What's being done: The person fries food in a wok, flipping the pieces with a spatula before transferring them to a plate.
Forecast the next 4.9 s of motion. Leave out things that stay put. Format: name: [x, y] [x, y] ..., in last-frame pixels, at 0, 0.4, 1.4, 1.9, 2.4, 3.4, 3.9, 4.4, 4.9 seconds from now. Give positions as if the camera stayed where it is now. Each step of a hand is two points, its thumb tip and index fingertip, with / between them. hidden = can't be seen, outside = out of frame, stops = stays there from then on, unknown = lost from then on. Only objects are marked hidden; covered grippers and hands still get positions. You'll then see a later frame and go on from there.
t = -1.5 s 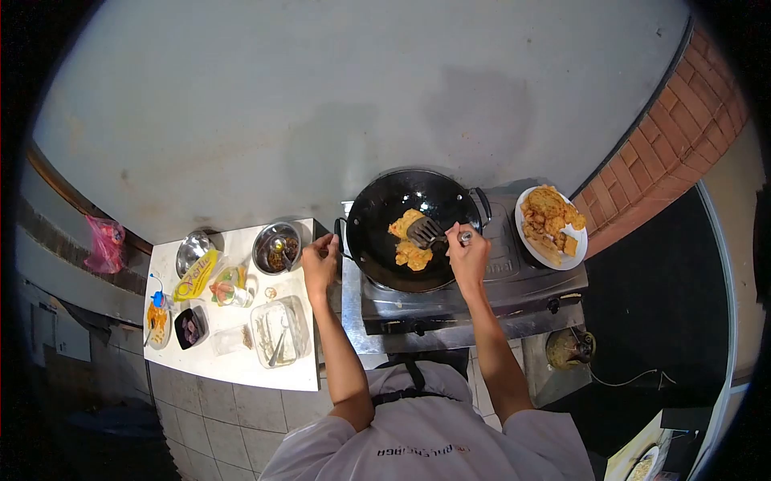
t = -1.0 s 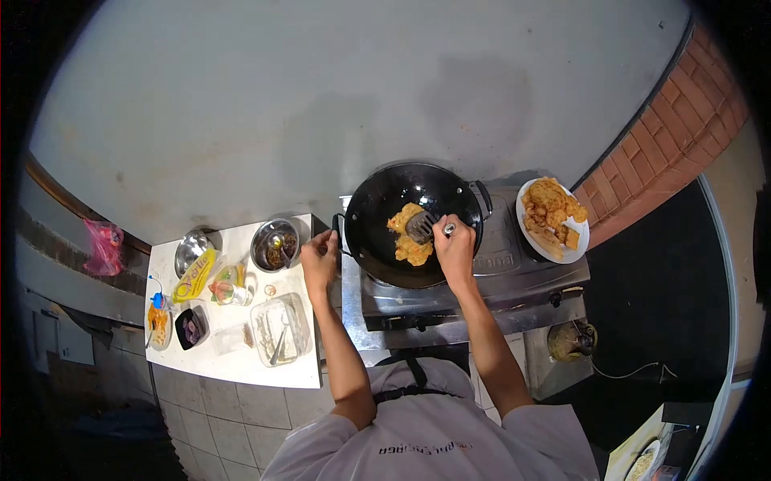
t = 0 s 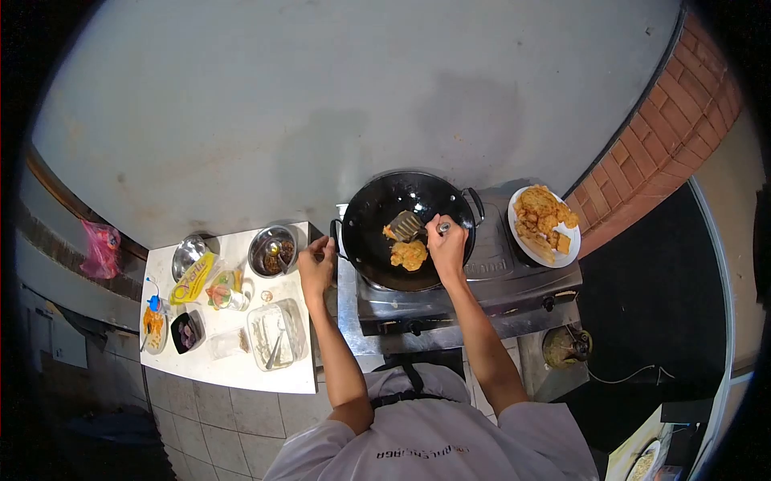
slotted metal spatula: [418, 227] [420, 229] [467, 259] [453, 241] [437, 232] [422, 243] [407, 255] [439, 246] [415, 260]
round lumpy golden fritter: [408, 254] [408, 254] [408, 254] [408, 254] [408, 254] [384, 253] [378, 267] [397, 252] [397, 252]
left hand: [334, 240]/[327, 238] [340, 243]/[333, 239] [383, 316]/[371, 307] [340, 344]/[328, 334] [319, 285]/[313, 277] [325, 256]/[320, 245] [322, 254]/[318, 243] [323, 252]/[319, 241] [332, 243]/[326, 238]
right hand: [434, 218]/[437, 231] [434, 221]/[438, 234] [478, 255]/[476, 257] [449, 202]/[457, 194] [446, 187]/[449, 191] [439, 230]/[437, 229] [423, 253]/[423, 248] [466, 229]/[466, 233] [442, 239]/[444, 249]

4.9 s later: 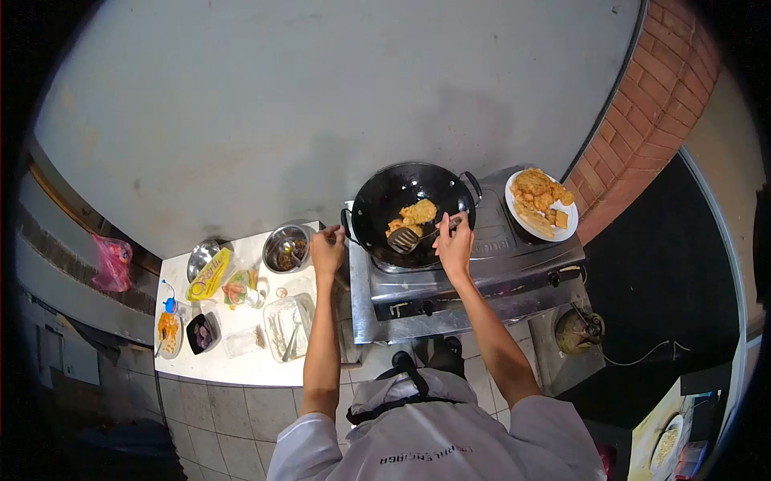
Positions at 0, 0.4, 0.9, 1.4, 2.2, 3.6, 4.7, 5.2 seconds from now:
slotted metal spatula: [420, 236] [423, 234] [442, 223] [426, 230] [418, 224] [407, 227] [436, 232] [433, 219]
right hand: [443, 214]/[446, 224] [445, 211]/[448, 220] [448, 179]/[456, 182] [446, 184]/[450, 191] [444, 194]/[445, 202] [419, 253]/[423, 247] [458, 202]/[459, 214] [461, 202]/[456, 207]

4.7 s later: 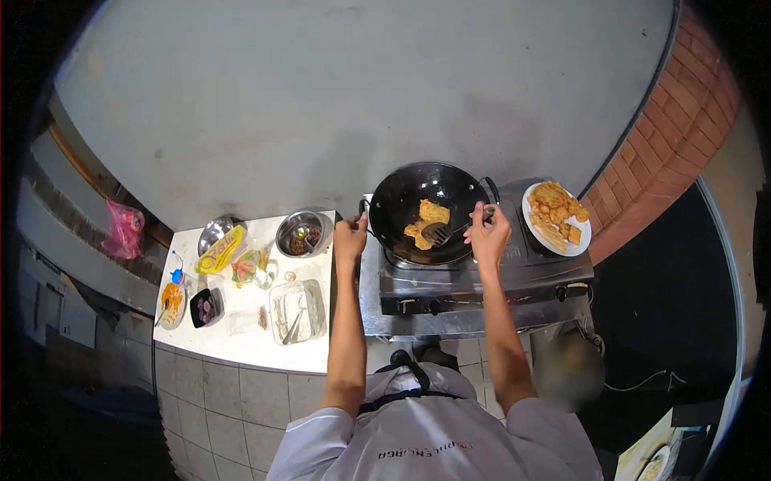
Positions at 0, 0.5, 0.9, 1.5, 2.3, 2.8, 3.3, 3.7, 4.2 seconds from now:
slotted metal spatula: [452, 231] [450, 218] [453, 217] [459, 209] [467, 202] [451, 227] [451, 226] [453, 217] [454, 210]
left hand: [366, 214]/[361, 218] [365, 226]/[360, 224] [371, 234]/[366, 231] [369, 229]/[363, 225] [360, 212]/[353, 212] [364, 213]/[357, 214] [362, 221]/[355, 221] [361, 226]/[355, 225] [360, 227]/[355, 226]
right hand: [476, 204]/[476, 216] [479, 205]/[473, 209] [478, 203]/[474, 208] [486, 194]/[481, 197] [490, 186]/[486, 196] [480, 201]/[476, 213] [471, 207]/[470, 214] stops

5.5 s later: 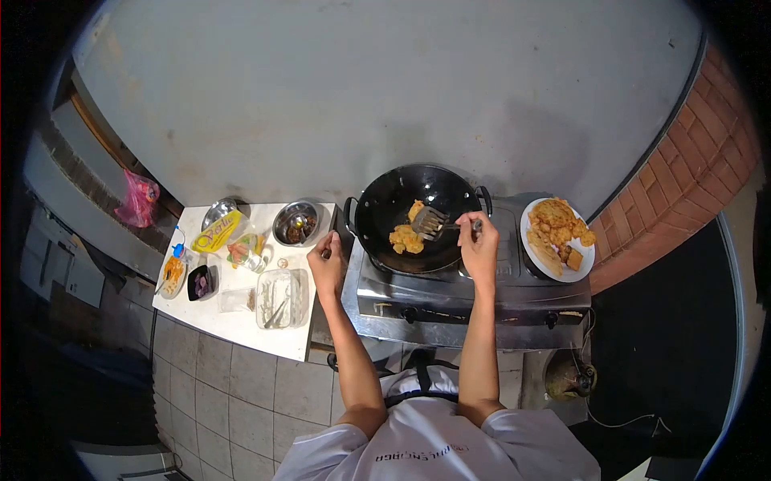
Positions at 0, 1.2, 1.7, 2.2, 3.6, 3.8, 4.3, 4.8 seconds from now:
slotted metal spatula: [442, 224] [452, 209] [449, 205] [430, 210] [427, 207] [424, 218] [420, 224] [417, 216]
oval golden fritter: [420, 215] [420, 215] [420, 215] [386, 215] [383, 219] [383, 219] [383, 219] [382, 210]
round lumpy golden fritter: [406, 239] [406, 239] [406, 239] [406, 239] [428, 237] stops
left hand: [336, 234]/[334, 233] [330, 234]/[325, 234] [330, 235]/[326, 236] [320, 234]/[318, 232] [317, 244]/[315, 241] [315, 243]/[313, 240] [320, 234]/[319, 231] [316, 231]/[316, 227]
right hand: [462, 217]/[462, 223] [469, 203]/[469, 203] [448, 186]/[454, 186] [452, 189]/[455, 195] [431, 175]/[438, 176] [434, 181]/[441, 190] [443, 193]/[445, 201] [445, 195]/[445, 202]

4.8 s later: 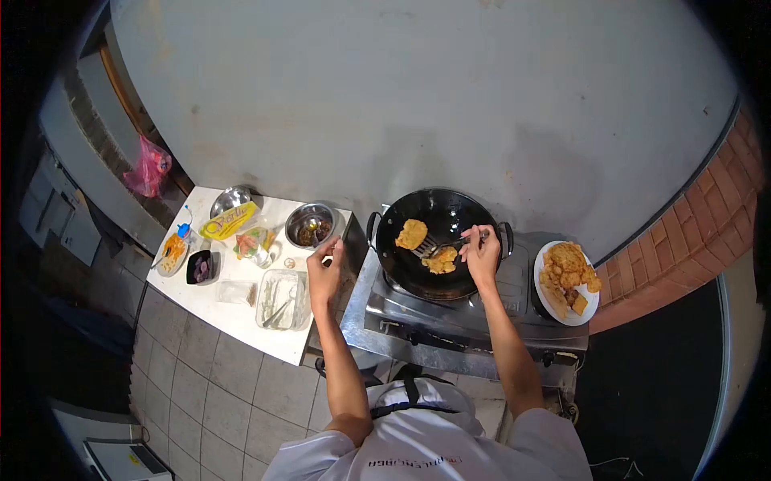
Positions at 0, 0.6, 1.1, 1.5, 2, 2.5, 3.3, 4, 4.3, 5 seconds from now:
slotted metal spatula: [442, 243] [445, 237] [435, 228] [449, 245] [445, 247] [454, 243] [437, 248] [432, 254] [434, 254] [439, 253]
oval golden fritter: [411, 233] [422, 245] [416, 249] [422, 244] stops
left hand: [340, 242]/[338, 237] [340, 246]/[338, 240] [331, 250]/[329, 244] [348, 248]/[345, 242] [350, 252]/[348, 246] [349, 254]/[346, 250] [363, 224]/[362, 222] [372, 220]/[371, 220] stops
right hand: [473, 227]/[471, 234] [448, 205]/[457, 209] [448, 189]/[456, 199] [475, 229]/[471, 230] [465, 228]/[463, 240] [485, 231]/[478, 236] [463, 247]/[453, 256] [444, 260]/[445, 270] [444, 258]/[446, 267] [451, 253]/[448, 266]

